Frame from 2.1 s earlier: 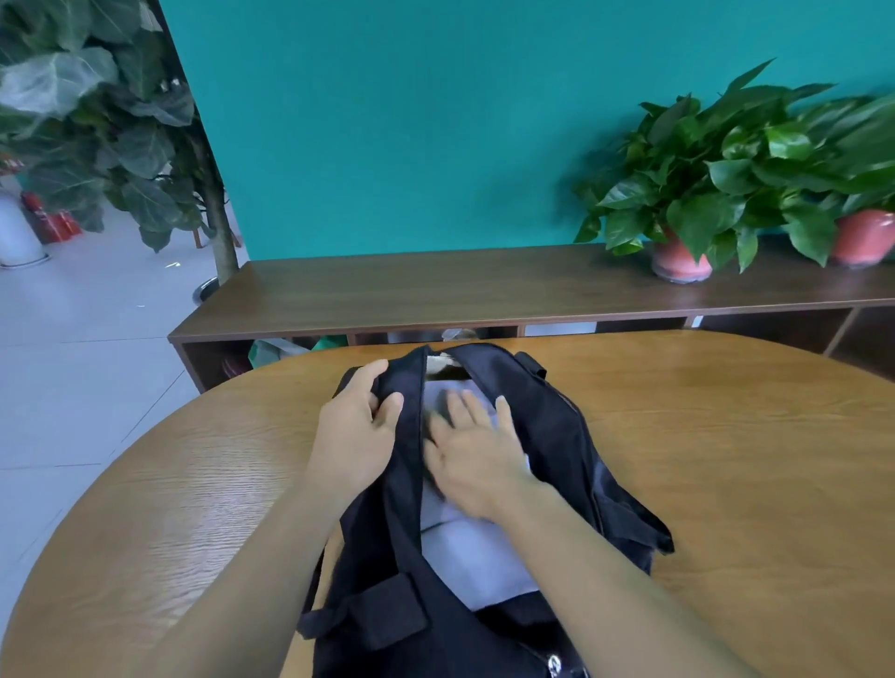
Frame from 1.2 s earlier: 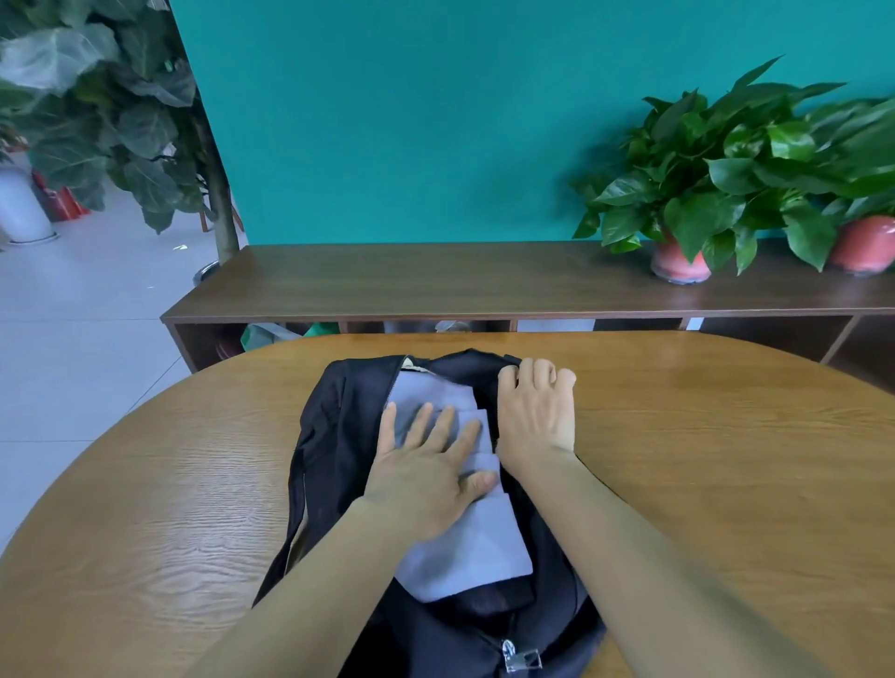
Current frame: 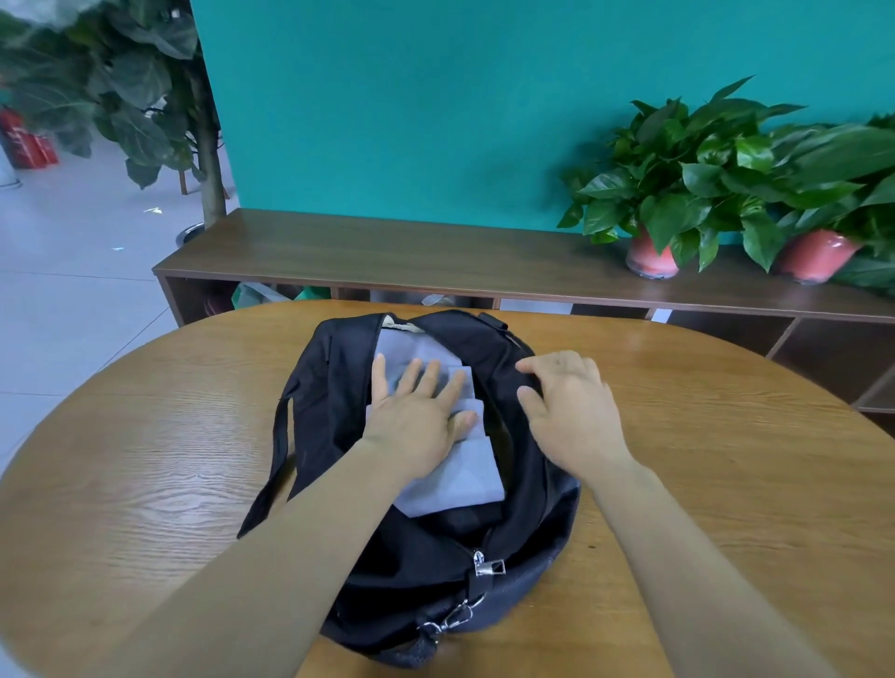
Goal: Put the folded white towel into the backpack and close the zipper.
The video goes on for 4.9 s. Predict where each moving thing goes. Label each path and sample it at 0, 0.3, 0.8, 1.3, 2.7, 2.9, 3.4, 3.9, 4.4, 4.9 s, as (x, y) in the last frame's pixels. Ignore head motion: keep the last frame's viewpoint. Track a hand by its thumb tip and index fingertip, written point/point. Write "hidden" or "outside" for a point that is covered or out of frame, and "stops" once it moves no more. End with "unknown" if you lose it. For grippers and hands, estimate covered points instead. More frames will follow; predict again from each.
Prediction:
black duffel bag: (427, 482) (414, 494) (411, 493) (415, 496) (420, 476) (419, 482) (421, 499) (430, 506) (450, 484) (437, 475)
left hand: (469, 404)/(461, 361) (473, 429)/(471, 388) (470, 458)/(462, 414) (473, 459)/(467, 413) (375, 375)/(370, 320) (352, 380)/(363, 304) (326, 423)/(308, 392) (402, 390)/(416, 329) (453, 399)/(480, 392) (466, 383)/(472, 386)
right hand: (528, 383)/(520, 362) (512, 497)/(487, 508) (530, 566)/(538, 551) (542, 496)/(537, 469) (463, 322)/(480, 360) (470, 335)/(481, 375) (511, 396)/(509, 421) (517, 406)/(531, 433) (523, 390)/(517, 384) (496, 435)/(506, 428)

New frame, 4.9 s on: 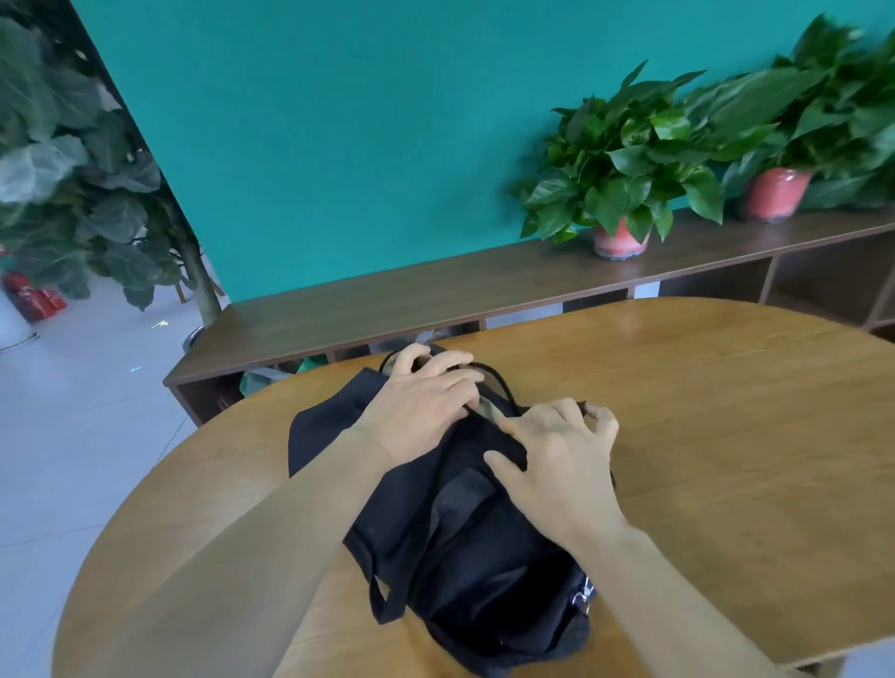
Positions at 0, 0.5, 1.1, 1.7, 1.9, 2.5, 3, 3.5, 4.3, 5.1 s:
black duffel bag: (450, 503) (454, 473) (435, 491) (434, 498) (435, 499) (412, 489) (421, 481) (411, 488) (415, 498) (400, 509)
left hand: (457, 409)/(462, 411) (447, 390)/(446, 389) (341, 453)/(296, 481) (403, 420)/(374, 408) (493, 384)/(479, 375) (576, 404)/(551, 403) (568, 371)/(563, 385) (537, 354)/(543, 373) (500, 340)/(507, 357) (422, 361)/(432, 369)
right hand: (492, 450)/(503, 441) (523, 377)/(523, 387) (511, 373)/(509, 385) (510, 384)/(499, 381) (581, 375)/(551, 358) (586, 409)/(575, 403) (557, 400)/(549, 396) (562, 406)/(543, 404) (509, 389)/(500, 383) (511, 375)/(488, 388)

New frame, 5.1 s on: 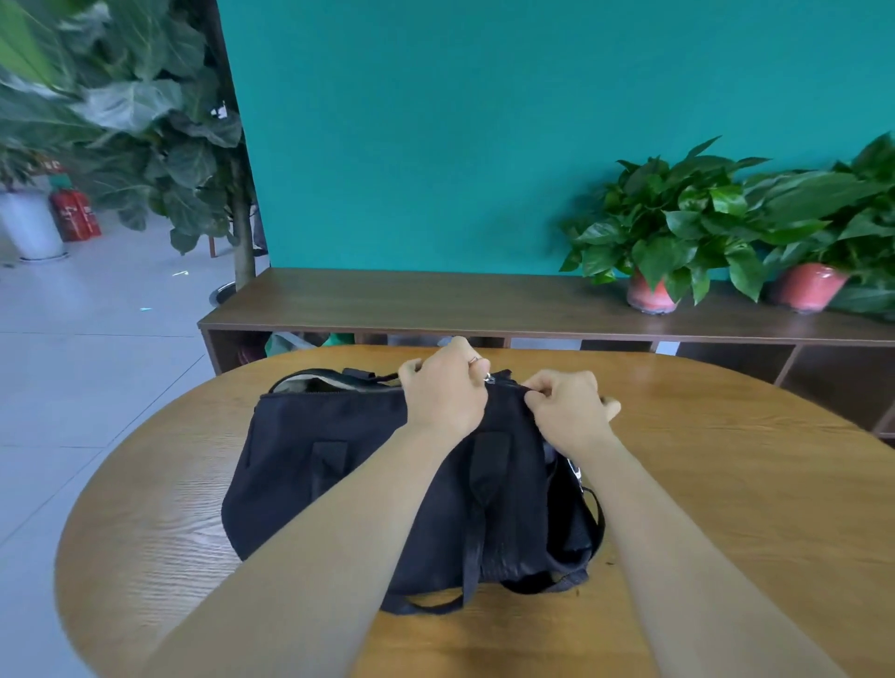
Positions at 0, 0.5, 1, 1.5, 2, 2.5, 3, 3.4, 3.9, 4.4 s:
black duffel bag: (413, 486) (416, 484) (409, 484) (412, 483) (420, 492) (420, 463) (432, 367) (434, 258) (430, 198) (445, 234)
left hand: (464, 356)/(473, 366) (325, 369)/(341, 369) (276, 362)/(283, 370) (257, 369)/(269, 372) (350, 394)/(343, 403) (358, 350)/(341, 363) (379, 267)/(362, 279) (382, 186)/(364, 199) (388, 138)/(373, 149) (412, 202)/(401, 207)
right hand: (540, 390)/(517, 396) (548, 412)/(530, 391) (410, 377)/(404, 380) (420, 375)/(413, 371) (477, 411)/(503, 407) (473, 359)/(524, 385) (476, 276)/(517, 296) (468, 185)/(504, 206) (460, 138)/(497, 149) (468, 200)/(495, 206)

